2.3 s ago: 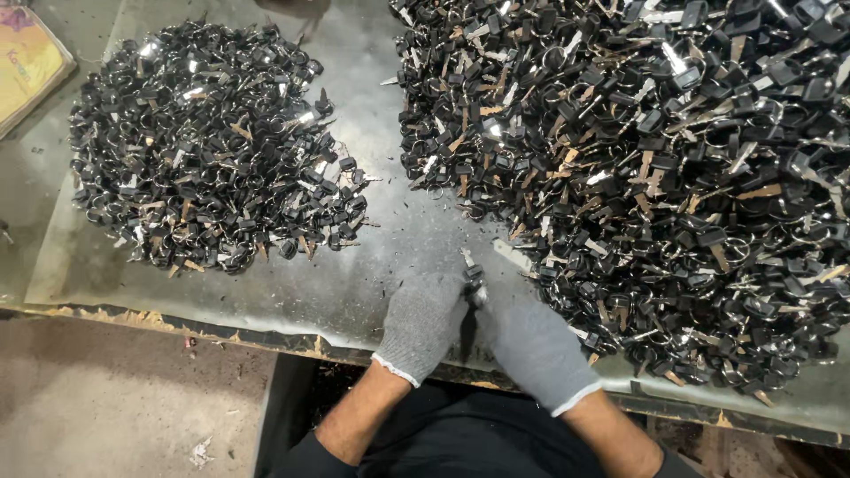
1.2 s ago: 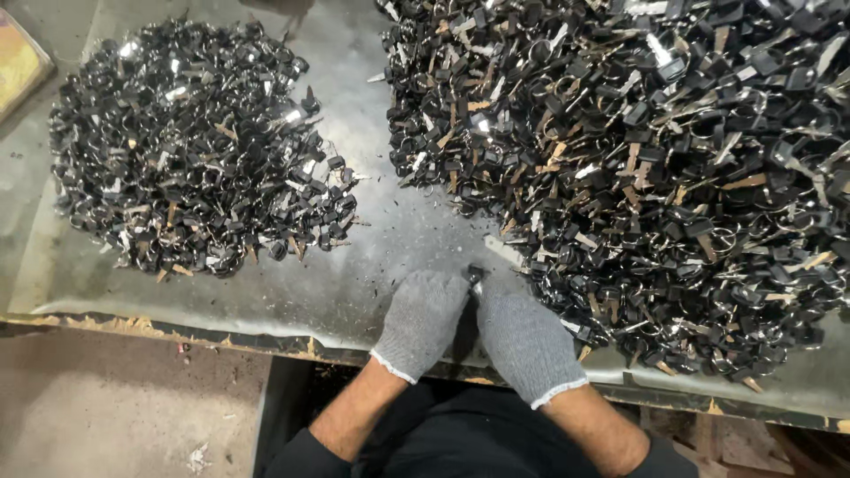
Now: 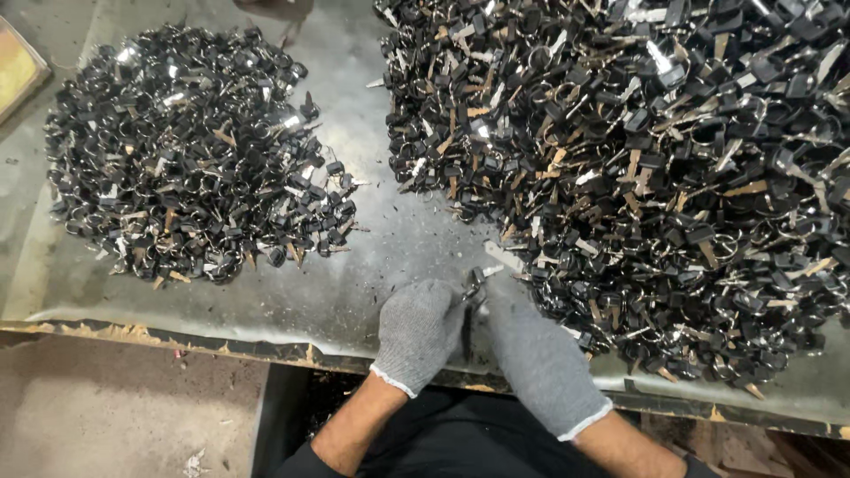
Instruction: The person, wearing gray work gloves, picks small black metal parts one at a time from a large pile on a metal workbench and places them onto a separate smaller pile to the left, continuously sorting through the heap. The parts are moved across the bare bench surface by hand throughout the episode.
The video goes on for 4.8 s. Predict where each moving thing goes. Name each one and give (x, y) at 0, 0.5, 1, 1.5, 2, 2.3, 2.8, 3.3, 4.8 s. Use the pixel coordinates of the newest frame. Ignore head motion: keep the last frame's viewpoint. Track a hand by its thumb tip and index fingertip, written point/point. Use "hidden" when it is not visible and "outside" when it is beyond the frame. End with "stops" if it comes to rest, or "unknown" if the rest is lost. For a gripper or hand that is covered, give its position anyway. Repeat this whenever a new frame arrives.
small metal trimming tool: (482, 307) (485, 295) (491, 298) (489, 305) (497, 306) (484, 292) (488, 292) (483, 286) (480, 300)
black-headed keys on a ring: hidden hidden (472, 214) (483, 227) (484, 279) (484, 277) (475, 277) (466, 273) (486, 282)
left hand: (461, 307)/(454, 303) (463, 309)/(458, 306) (455, 226)/(458, 201) (482, 236)/(478, 214) (472, 302)/(473, 278) (465, 302)/(468, 289) (461, 299)/(459, 280) (460, 302)/(459, 294) (460, 310)/(452, 308)
right hand: (496, 330)/(497, 297) (491, 312)/(505, 295) (492, 321)/(507, 307) (496, 329)/(510, 307) (497, 324)/(512, 299) (491, 303)/(504, 296) (488, 312)/(501, 300) (482, 310)/(497, 303) (499, 320)/(504, 299)

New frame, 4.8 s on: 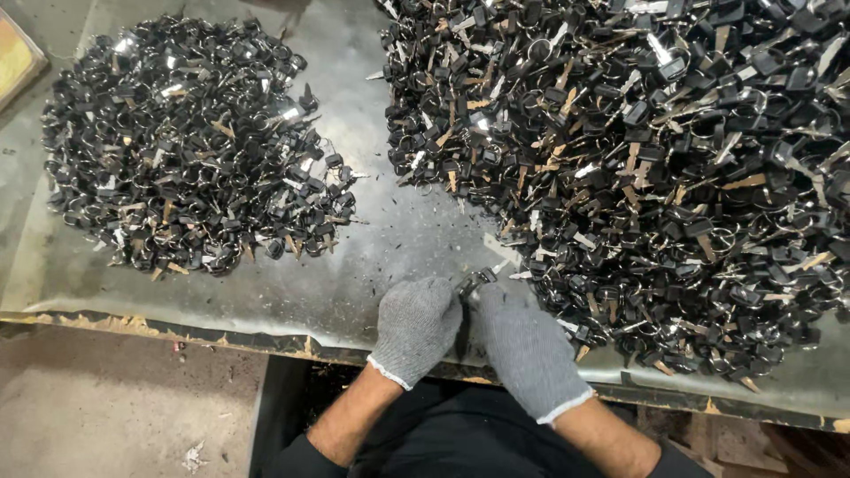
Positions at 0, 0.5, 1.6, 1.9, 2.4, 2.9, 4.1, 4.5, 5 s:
small metal trimming tool: (474, 295) (470, 279) (467, 325) (497, 293) (475, 283) (475, 282) (489, 281) (486, 289) (475, 293)
left hand: (455, 305)/(447, 302) (454, 299)/(446, 302) (464, 276)/(478, 253) (472, 291)/(472, 277) (459, 289)/(459, 278) (458, 290)/(459, 282) (455, 295)/(466, 266) (460, 294)/(464, 279) (453, 297)/(470, 273)
right hand: (493, 314)/(498, 294) (474, 297)/(486, 292) (462, 334)/(478, 300) (490, 311)/(507, 296) (488, 311)/(493, 298) (484, 295)/(491, 279) (484, 297)/(497, 283) (491, 305)/(506, 290) (475, 306)/(488, 283)

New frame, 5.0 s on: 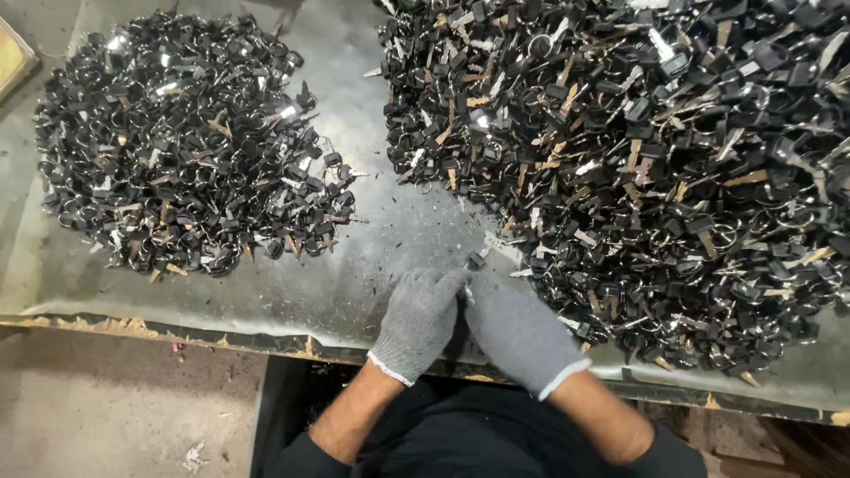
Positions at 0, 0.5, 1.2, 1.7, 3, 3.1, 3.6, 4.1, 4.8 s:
small metal trimming tool: (469, 292) (475, 297) (486, 291) (491, 298) (500, 308) stops
black-headed keys on a ring: (474, 263) (461, 280) (297, 253) (288, 286) stops
left hand: (448, 296)/(464, 272) (456, 303)/(448, 301) (382, 269)/(371, 260) (192, 379)/(140, 368) (362, 296)/(286, 247) (406, 147)/(364, 123) (430, 184)/(399, 182) (473, 240)/(455, 196) (453, 255)/(460, 224)
right hand: (469, 304)/(481, 282) (496, 315)/(494, 291) (497, 322)/(488, 299) (485, 315)/(506, 303) (494, 322)/(515, 309) (494, 325)/(515, 311) (495, 322)/(513, 305) (502, 327)/(521, 301) (506, 331)/(517, 300)

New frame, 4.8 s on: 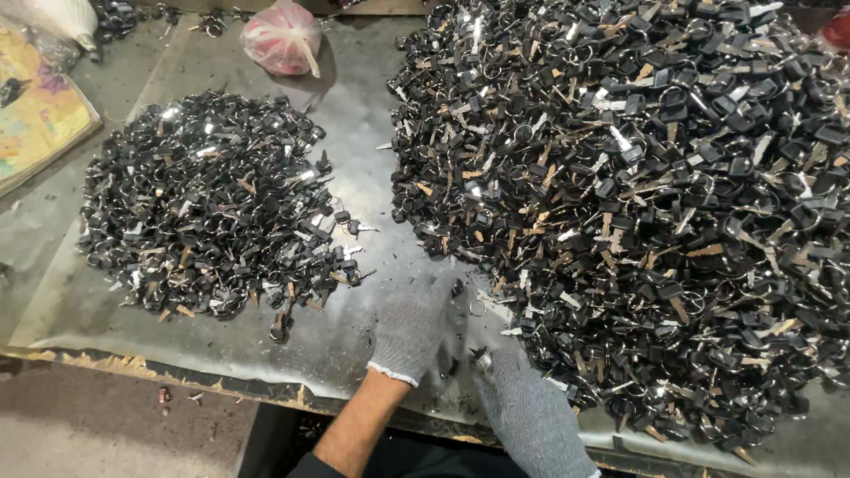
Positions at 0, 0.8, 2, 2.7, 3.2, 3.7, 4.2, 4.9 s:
small metal trimming tool: (482, 360) (469, 369) (467, 339) (481, 349) (473, 347) (474, 344) (472, 340) (477, 333)
black-headed keys on a ring: (457, 288) (460, 330) (466, 328) (466, 336) (468, 334) (468, 334) (467, 330) (466, 325)
left hand: (438, 301)/(445, 273) (459, 340)/(440, 316) (452, 346)/(454, 334) (453, 349)/(454, 330) (448, 357)/(454, 343) (446, 359)/(452, 344) (448, 355)/(455, 338) (445, 354)/(448, 323)
right hand: (487, 380)/(499, 350) (470, 390)/(480, 360) (479, 358)/(494, 340) (477, 366)/(484, 376) (489, 371)/(490, 352) (487, 364)/(498, 356) (481, 352)/(482, 315) (470, 346)/(475, 333)

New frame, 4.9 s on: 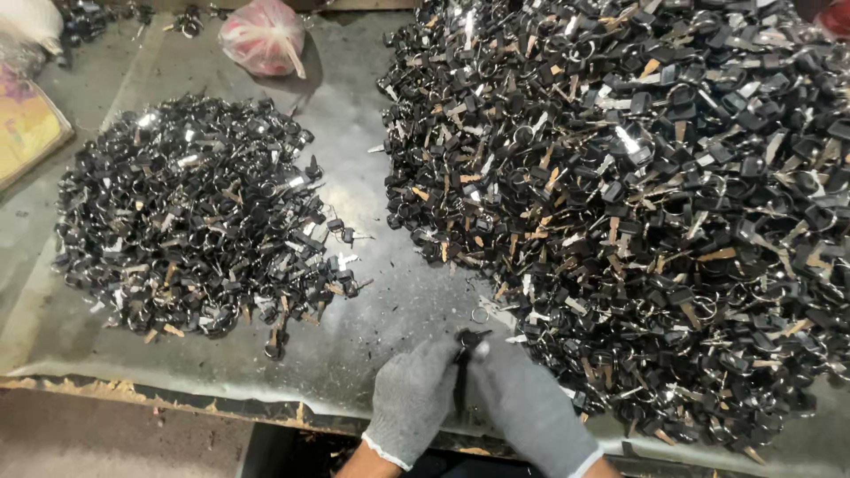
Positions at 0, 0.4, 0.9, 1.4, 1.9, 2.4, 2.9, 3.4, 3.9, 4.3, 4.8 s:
small metal trimming tool: (481, 349) (471, 368) (484, 357) (466, 386) (470, 347) (473, 351) (475, 348) (474, 362) (475, 360) (477, 348) (472, 382)
left hand: (448, 371)/(450, 338) (454, 378)/(448, 374) (458, 370)/(454, 364) (453, 352)/(477, 320) (454, 359)/(454, 350) (454, 364)/(455, 352) (451, 358)/(459, 333) (454, 368)/(453, 364) (454, 369)/(448, 367) (458, 362)/(456, 357) (491, 332)/(512, 312)
right hand: (474, 364)/(479, 349) (495, 399)/(507, 379) (479, 381)/(481, 335) (469, 408)/(483, 369) (474, 369)/(485, 350) (490, 382)/(498, 355) (472, 374)/(484, 354) (488, 382)/(493, 359) (497, 388)/(499, 373) (492, 378)/(496, 354) (457, 379)/(477, 367)

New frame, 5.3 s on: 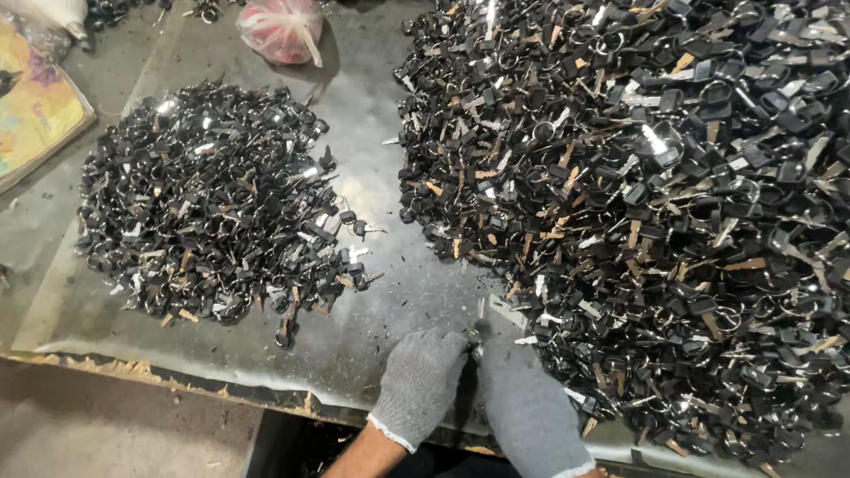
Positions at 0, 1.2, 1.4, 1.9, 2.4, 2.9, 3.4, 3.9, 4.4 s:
small metal trimming tool: (478, 351) (476, 376) (501, 341) (480, 343) (494, 348) (486, 333) (497, 339) (497, 325) (481, 355)
black-headed keys on a ring: (473, 337) (345, 307) stops
black-headed keys on a ring: hidden (499, 318) (479, 329) (484, 325) (479, 330) (485, 320) (481, 327) (478, 328) (478, 344)
left hand: (459, 357)/(457, 348) (491, 334)/(492, 308) (479, 351)/(488, 328) (461, 346)/(465, 336) (460, 348)/(466, 322) (464, 348)/(473, 328) (463, 348)/(458, 316) (460, 354)/(462, 318) (463, 358)/(458, 357)
right hand: (504, 373)/(512, 348) (498, 397)/(498, 371) (506, 376)/(522, 356) (500, 360)/(508, 343) (491, 369)/(503, 341) (501, 354)/(510, 337) (500, 363)/(512, 347) (490, 344)/(500, 331) (504, 373)/(506, 351)

